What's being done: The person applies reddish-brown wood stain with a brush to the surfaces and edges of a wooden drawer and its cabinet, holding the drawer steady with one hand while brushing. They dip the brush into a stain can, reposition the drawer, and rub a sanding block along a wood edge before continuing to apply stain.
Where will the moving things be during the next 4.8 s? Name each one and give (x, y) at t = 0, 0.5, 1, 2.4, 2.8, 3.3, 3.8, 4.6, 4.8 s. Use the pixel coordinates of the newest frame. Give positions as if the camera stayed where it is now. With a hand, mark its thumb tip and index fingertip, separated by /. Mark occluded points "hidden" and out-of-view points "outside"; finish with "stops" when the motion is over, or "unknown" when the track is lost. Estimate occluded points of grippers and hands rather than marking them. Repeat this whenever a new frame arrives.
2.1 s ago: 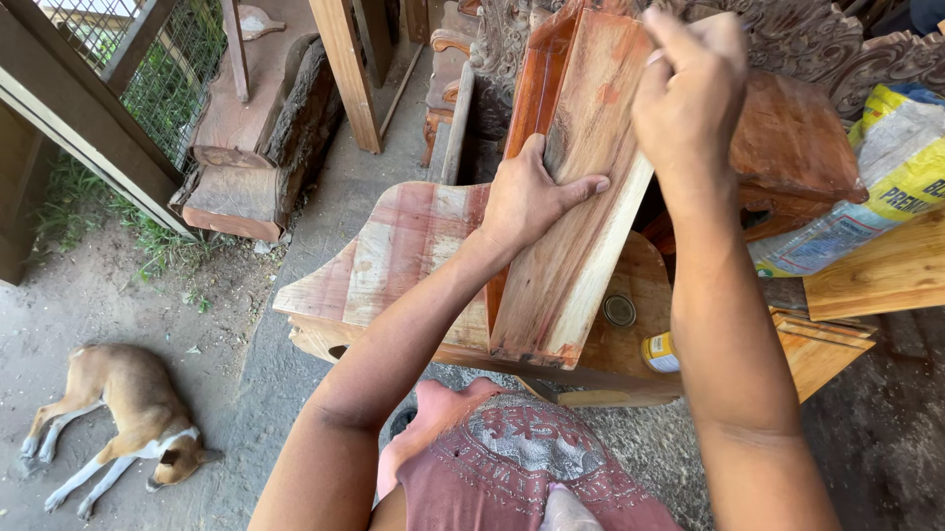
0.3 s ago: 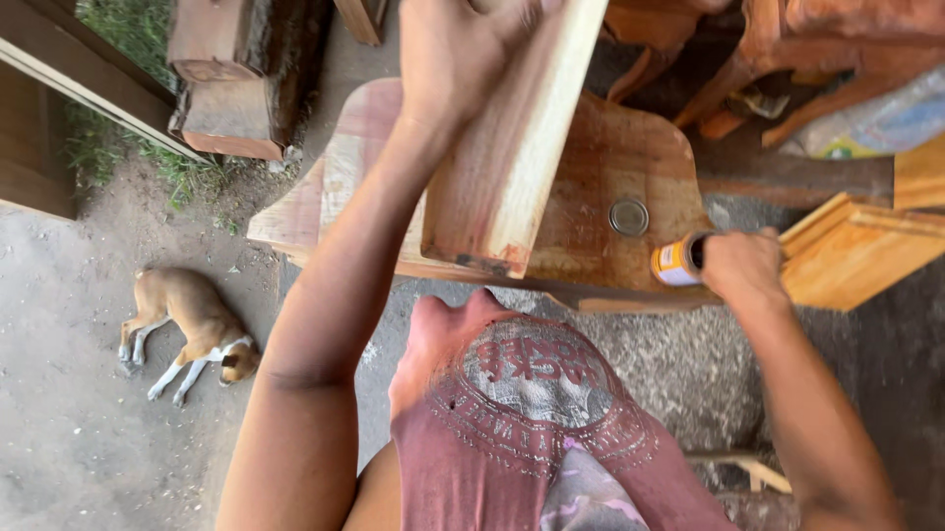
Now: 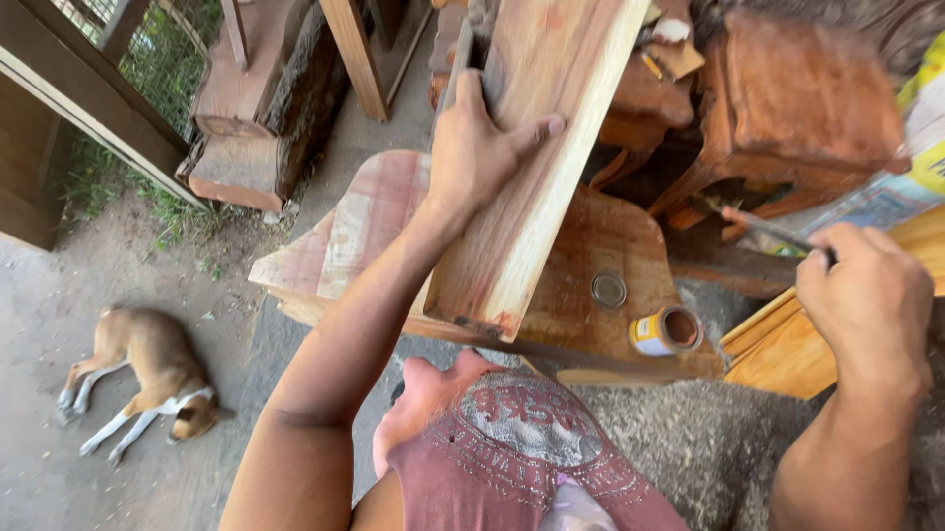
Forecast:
wooden drawer: (534, 155) (531, 140) (526, 138) (525, 140) (521, 139) (517, 138) (517, 137) (518, 130) (516, 128)
small putty knife: (775, 233) outside outside outside outside outside outside outside outside
right hand: (815, 255)/(816, 252) (726, 29)/outside outside (719, 9)/outside outside outside outside outside outside

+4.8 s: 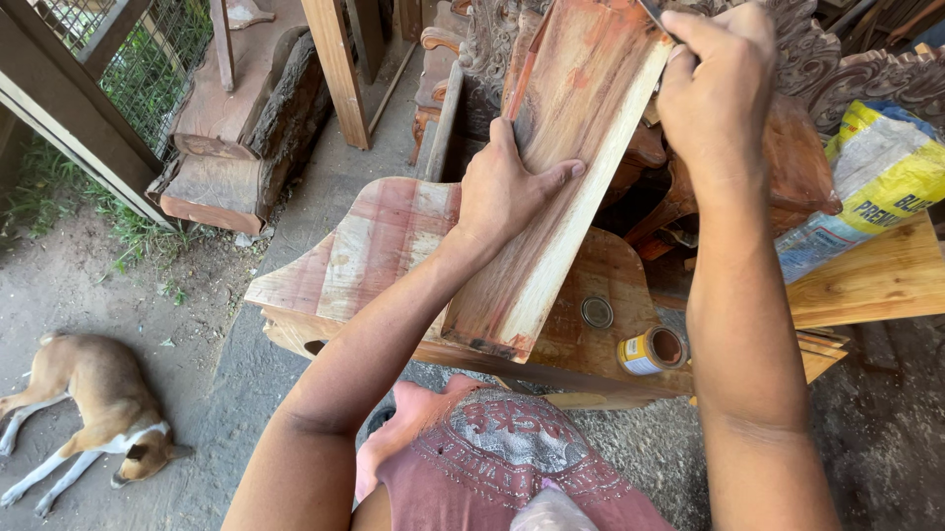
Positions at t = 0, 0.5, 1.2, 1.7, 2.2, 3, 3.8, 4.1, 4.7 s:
wooden drawer: (551, 170) (551, 170) (551, 170) (551, 167) (551, 167) (549, 171) (552, 168) (515, 196) (409, 228)
small putty knife: (654, 16) (637, 24) (597, 95) (614, 71) (630, 79) (588, 44) (646, 61) (686, 181) (643, 387)
left hand: (582, 166)/(513, 145) (582, 165)/(513, 143) (580, 163)/(513, 141) (581, 161)/(513, 138) (581, 161)/(512, 138) (581, 161)/(514, 135) (582, 160)/(513, 133) (529, 136)/(486, 125) (324, 154)/(351, 189)
right hand: (675, 60)/(658, 33) (674, 69)/(648, 45) (645, 108)/(623, 98) (646, 106)/(623, 90) (658, 104)/(648, 88) (625, 60)/(608, 48) (663, 105)/(645, 87) (697, 227)/(686, 201) (649, 408)/(650, 397)

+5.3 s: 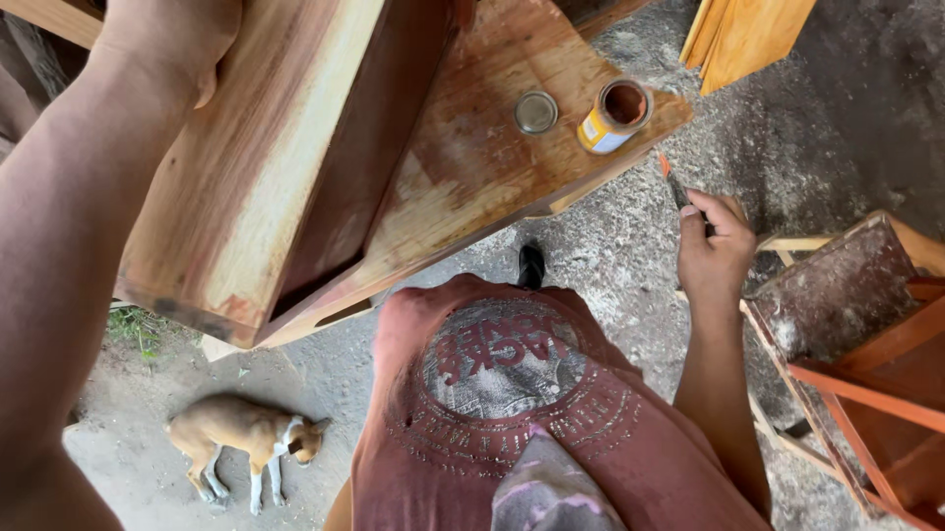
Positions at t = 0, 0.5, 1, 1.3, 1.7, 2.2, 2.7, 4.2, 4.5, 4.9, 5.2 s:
wooden drawer: (276, 145) (278, 117) (294, 80) (308, 48) (308, 48) (298, 36) (306, 18) (319, 17) (317, 13) stops
small putty knife: (678, 192) (695, 146) (680, 114) (678, 140) (619, 118) (339, 69) (332, 62) (321, 123) (288, 157) (284, 206) (295, 206)
right hand: (685, 210)/(687, 193) (708, 159)/(705, 144) (699, 126)/(693, 115) (697, 150)/(693, 141) (644, 128)/(631, 112) (400, 62)/(364, 55) (384, 76)/(355, 68) (372, 113)/(337, 112) (348, 148)/(314, 152) (341, 191)/(294, 188) (340, 182)/(301, 181)

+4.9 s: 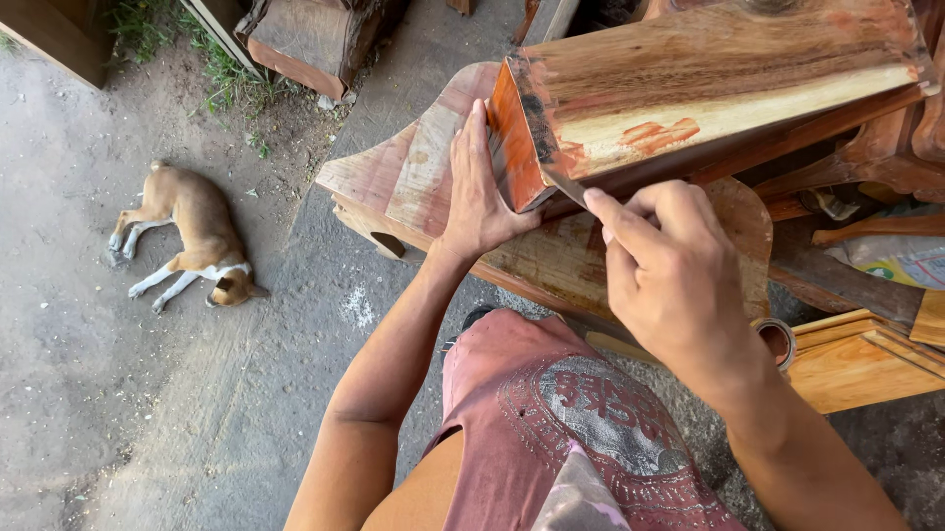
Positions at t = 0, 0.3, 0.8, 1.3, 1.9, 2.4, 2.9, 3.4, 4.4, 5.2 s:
wooden drawer: (701, 91) (702, 92) (702, 92) (704, 92) (716, 84) (666, 111) (575, 150) stops
small putty knife: (569, 187) (571, 194) (555, 162) (588, 147) (539, 63) (731, 279) (865, 424) (868, 442) (803, 385) (799, 369)
round metal can lid: (690, 284) (690, 284) (690, 284) (690, 284) (690, 284) (690, 284) (690, 284) (690, 284) (689, 296) (769, 336)
left hand: (543, 207)/(474, 106) (544, 205)/(474, 104) (544, 203)/(474, 104) (542, 204)/(472, 103) (540, 204)/(469, 103) (504, 239)/(447, 155) (575, 308)/(583, 269) (663, 325)/(696, 266) (674, 316)/(684, 272) (763, 370)/(746, 306)
right hand: (618, 224)/(597, 188) (623, 217)/(602, 188) (606, 202)/(581, 173) (626, 202)/(597, 174) (582, 89)/(566, 72) (760, 319)/(757, 288) (869, 459)/(883, 434) (867, 470)/(878, 450) (817, 408)/(813, 385) (822, 395)/(815, 374)

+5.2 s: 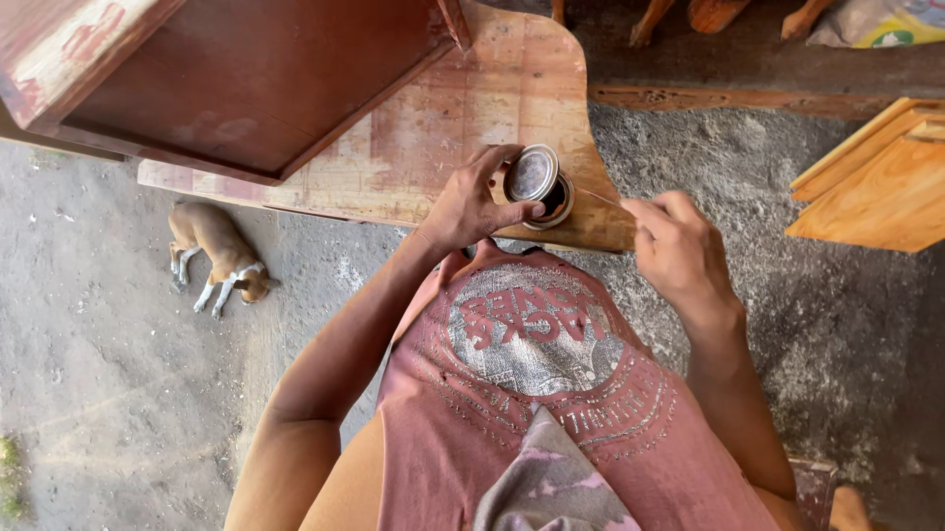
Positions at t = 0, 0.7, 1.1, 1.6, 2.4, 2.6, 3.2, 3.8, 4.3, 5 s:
small putty knife: (605, 201) (604, 224) (645, 210) (608, 177) (445, 167) (424, 155) (403, 154) (406, 159) (473, 211) (714, 360)
round metal can lid: (530, 174) (548, 192) (551, 190) (562, 186) (562, 186) (562, 186) (562, 186) (562, 186) (562, 186) (550, 182)
left hand: (539, 215)/(521, 150) (544, 228)/(537, 161) (552, 225)/(546, 150) (518, 211)/(501, 132) (356, 181)/(351, 145) (337, 174)/(333, 143) (274, 190)/(277, 202) (301, 191)/(306, 200) (364, 208)/(367, 204) (557, 243)/(578, 166)
right hand: (641, 222)/(625, 201) (635, 241)/(616, 223) (669, 238)/(662, 213) (633, 205)/(631, 177) (480, 189)/(484, 165) (462, 181)/(469, 155) (444, 174)/(449, 149) (445, 181)/(452, 155) (503, 229)/(512, 207) (704, 354)/(722, 336)

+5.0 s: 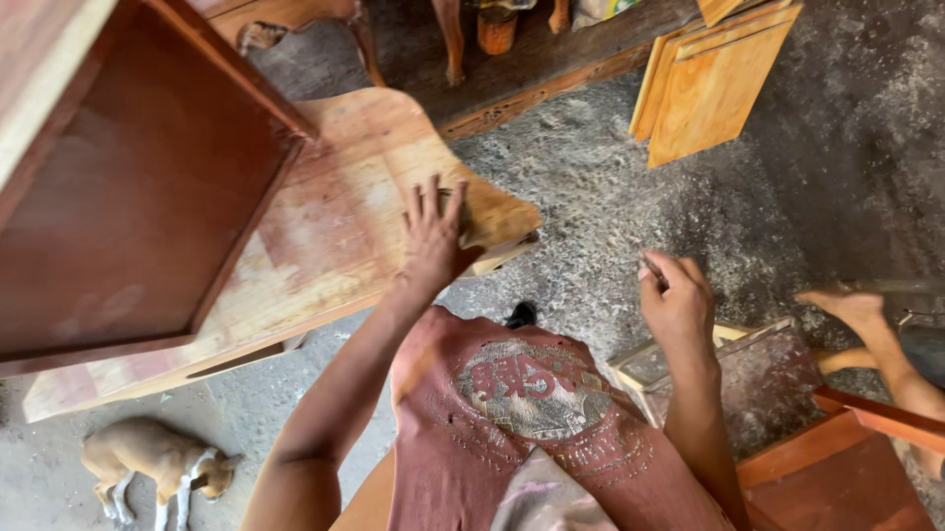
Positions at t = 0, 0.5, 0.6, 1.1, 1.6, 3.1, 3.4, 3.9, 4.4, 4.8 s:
small putty knife: (653, 270) (744, 277) (750, 274) (813, 165) (792, 71) outside outside outside stops
yellow stain can: (450, 214) (479, 206) (511, 187) (634, 76) outside outside stops
round metal can lid: (446, 204) (476, 200) (507, 179) (639, 63) outside outside stops
left hand: (480, 253)/(461, 181) (495, 221)/(468, 160) (527, 207)/(497, 141) (650, 104)/(623, 30) outside outside outside outside outside outside
right hand: (645, 274)/(648, 252) (732, 280)/(734, 262) (737, 276)/(740, 259) (798, 168)/(799, 152) (776, 76)/(773, 64) outside outside outside outside outside

